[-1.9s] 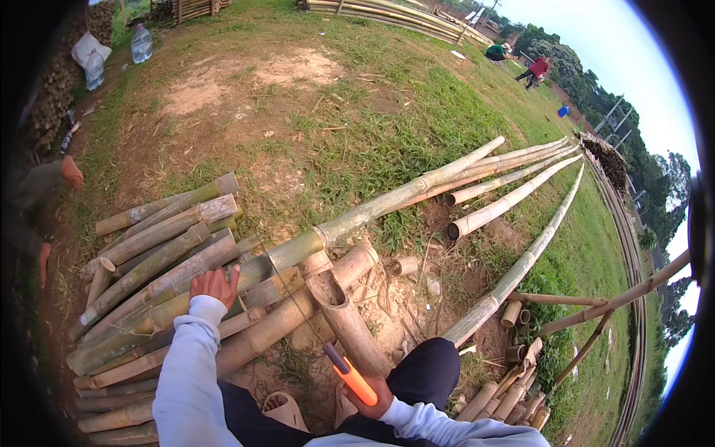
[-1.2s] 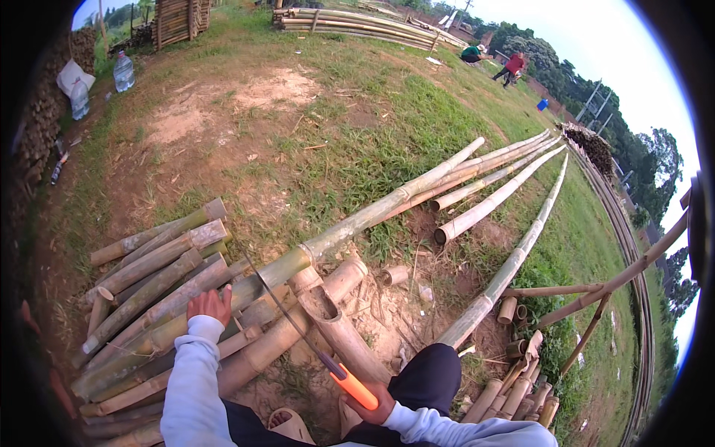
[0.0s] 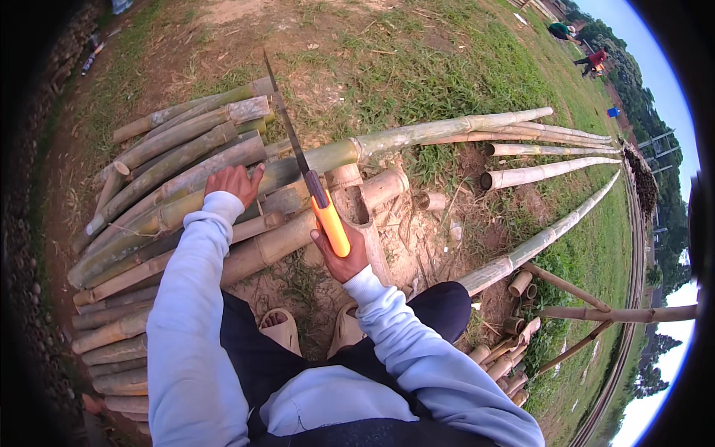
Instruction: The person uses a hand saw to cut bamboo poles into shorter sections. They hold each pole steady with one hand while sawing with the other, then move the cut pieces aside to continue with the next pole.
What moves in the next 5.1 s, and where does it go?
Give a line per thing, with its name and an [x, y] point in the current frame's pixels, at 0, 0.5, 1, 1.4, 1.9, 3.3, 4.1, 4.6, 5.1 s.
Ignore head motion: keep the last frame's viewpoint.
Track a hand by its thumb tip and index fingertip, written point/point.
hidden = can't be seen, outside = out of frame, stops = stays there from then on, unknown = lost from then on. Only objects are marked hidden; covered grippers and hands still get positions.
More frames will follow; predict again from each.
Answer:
hand saw with orange handle: [309, 179] [327, 212] [339, 251] [349, 282] [337, 252] [337, 241] [337, 242] [324, 218] [318, 207]
long green bamboo pole: [413, 134] [403, 137] [396, 136] [394, 136] [397, 136] [400, 129] [392, 126] stops
short green bamboo section: [173, 212] [178, 216] [173, 218] [171, 220] [171, 217] [171, 195] [176, 196] [179, 195] [181, 194]
left hand: [261, 166]/[240, 184] [262, 169]/[242, 191] [257, 169]/[236, 193] [256, 170]/[233, 191] [256, 164]/[233, 187] [257, 149]/[235, 167] [266, 149]/[250, 160] [263, 148]/[250, 156] [263, 146]/[252, 155]
right hand: [313, 233]/[320, 225] [336, 266]/[339, 267] [352, 306]/[353, 297] [358, 339]/[357, 326] [350, 310]/[349, 308] [350, 298]/[354, 300] [352, 303]/[352, 294] [333, 276]/[336, 278] [326, 266]/[329, 266]

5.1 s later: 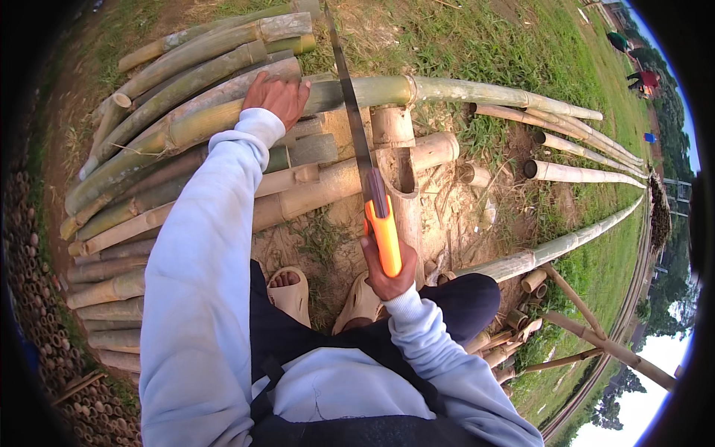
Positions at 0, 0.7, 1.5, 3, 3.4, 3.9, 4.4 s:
hand saw with orange handle: [366, 168] [372, 119] [386, 187] [399, 259] [395, 258] [396, 255] [386, 209]
long green bamboo pole: [464, 91] [484, 99] [489, 122] [482, 120] [486, 122] stops
short green bamboo section: [192, 129] [179, 143] [184, 180] [192, 181] stops
left hand: [307, 79]/[289, 88] [300, 127]/[289, 95] [310, 121]/[272, 142] [300, 119]/[269, 141] [301, 119]/[270, 136] stops
right hand: [366, 240]/[368, 240] [373, 195]/[379, 188] [387, 257]/[389, 256] [408, 325]/[412, 305] [400, 328]/[403, 323] [399, 323]/[401, 314] [385, 284]/[388, 283]

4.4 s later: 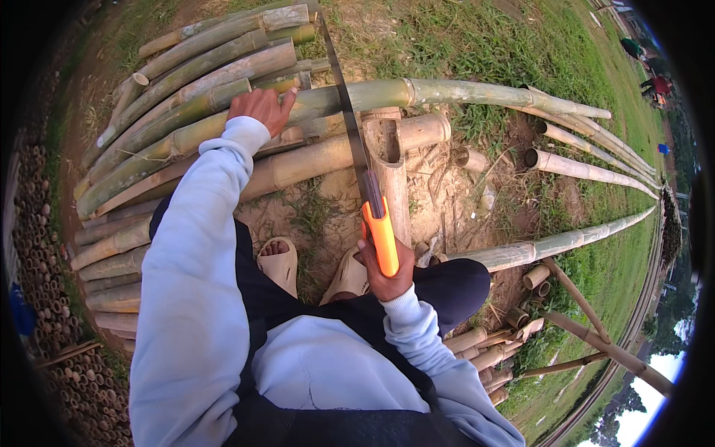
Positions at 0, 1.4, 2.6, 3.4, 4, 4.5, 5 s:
hand saw with orange handle: [363, 170] [364, 169] [347, 123] [342, 119] [350, 128] [357, 132] [356, 130]
long green bamboo pole: [467, 93] [464, 91] [508, 95] [508, 95] [485, 93] [490, 96] [470, 92]
right hand: [359, 243]/[364, 245] [371, 241]/[372, 238] [343, 182]/[349, 181] [344, 185]/[351, 187] [343, 192]/[351, 191] [348, 198]/[355, 201] [360, 206]/[365, 213]

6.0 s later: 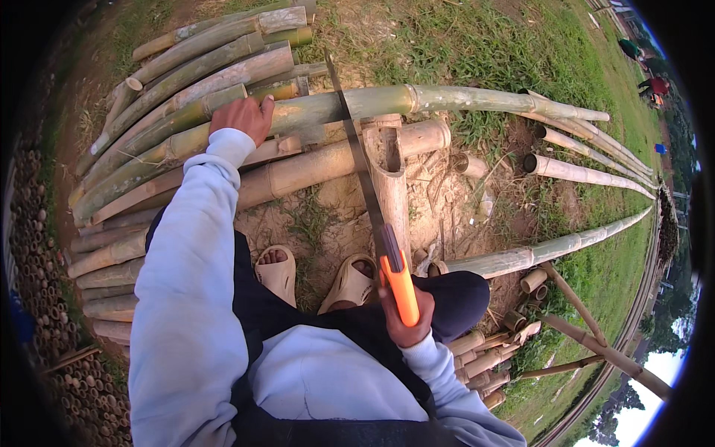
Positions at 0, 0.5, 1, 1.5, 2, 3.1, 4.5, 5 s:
hand saw with orange handle: [377, 215] [384, 233] [383, 247] [387, 249] [379, 221] [378, 210] [369, 160] [379, 214]
left hand: [268, 104]/[247, 125] [271, 94]/[250, 117] [268, 97]/[246, 118] [264, 99]/[245, 120] [267, 101]/[247, 120] [270, 100]/[249, 121] [277, 96]/[258, 114] [272, 102]/[252, 120]
right hand: [380, 281]/[384, 281] [392, 307]/[395, 289] [387, 315]/[391, 296] [396, 321]/[398, 305] [382, 294]/[384, 281] [378, 280]/[381, 262] [371, 221]/[373, 221] [385, 282]/[387, 265]

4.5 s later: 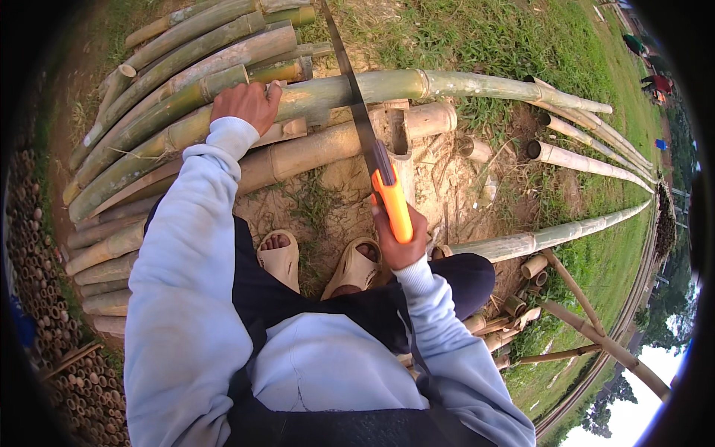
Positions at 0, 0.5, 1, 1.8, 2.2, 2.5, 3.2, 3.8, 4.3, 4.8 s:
hand saw with orange handle: [373, 148] [384, 202] [393, 230] [365, 110] [381, 211] [366, 137] [376, 205] [377, 211] [365, 155] [361, 117]
right hand: [376, 209]/[378, 210] [391, 271]/[393, 254] [405, 297]/[406, 279] [362, 171]/[364, 170] [389, 281]/[392, 261] [367, 201]/[371, 205] [379, 276]/[383, 263] [380, 284]/[382, 268] [365, 221]/[369, 224] [363, 181]/[368, 186]

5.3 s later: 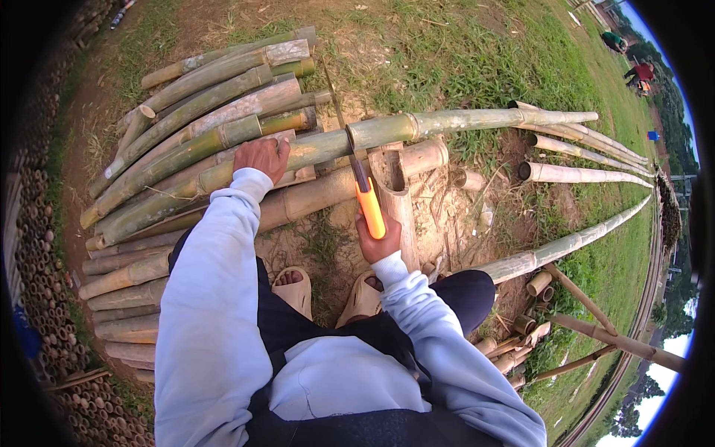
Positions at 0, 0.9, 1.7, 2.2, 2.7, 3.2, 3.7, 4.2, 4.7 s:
hand saw with orange handle: [356, 168] [382, 207] [399, 194] [424, 182] [504, 163] [511, 177] [508, 172] [506, 167] [507, 176]
long green bamboo pole: [469, 118] [468, 121] [468, 121] [468, 121] [468, 121] [503, 123] [494, 131] [405, 117] [400, 122]
short green bamboo section: [212, 178] [178, 165] [165, 156] [164, 137] [196, 124] stops
left hand: [285, 138]/[269, 149] [247, 106]/[226, 109] [244, 122]/[244, 87] [250, 122]/[253, 85] [333, 111]/[333, 86] [380, 152]/[369, 115] [346, 166]/[340, 136] [185, 209]/[176, 177] [182, 191]/[177, 159]
right hand: [360, 214]/[365, 210] [396, 279]/[395, 274] [411, 272]/[412, 273] [429, 254]/[425, 257] [479, 209]/[481, 203] [480, 215]/[480, 216] [474, 210]/[480, 207] [473, 206]/[478, 200] [474, 216]/[480, 211]

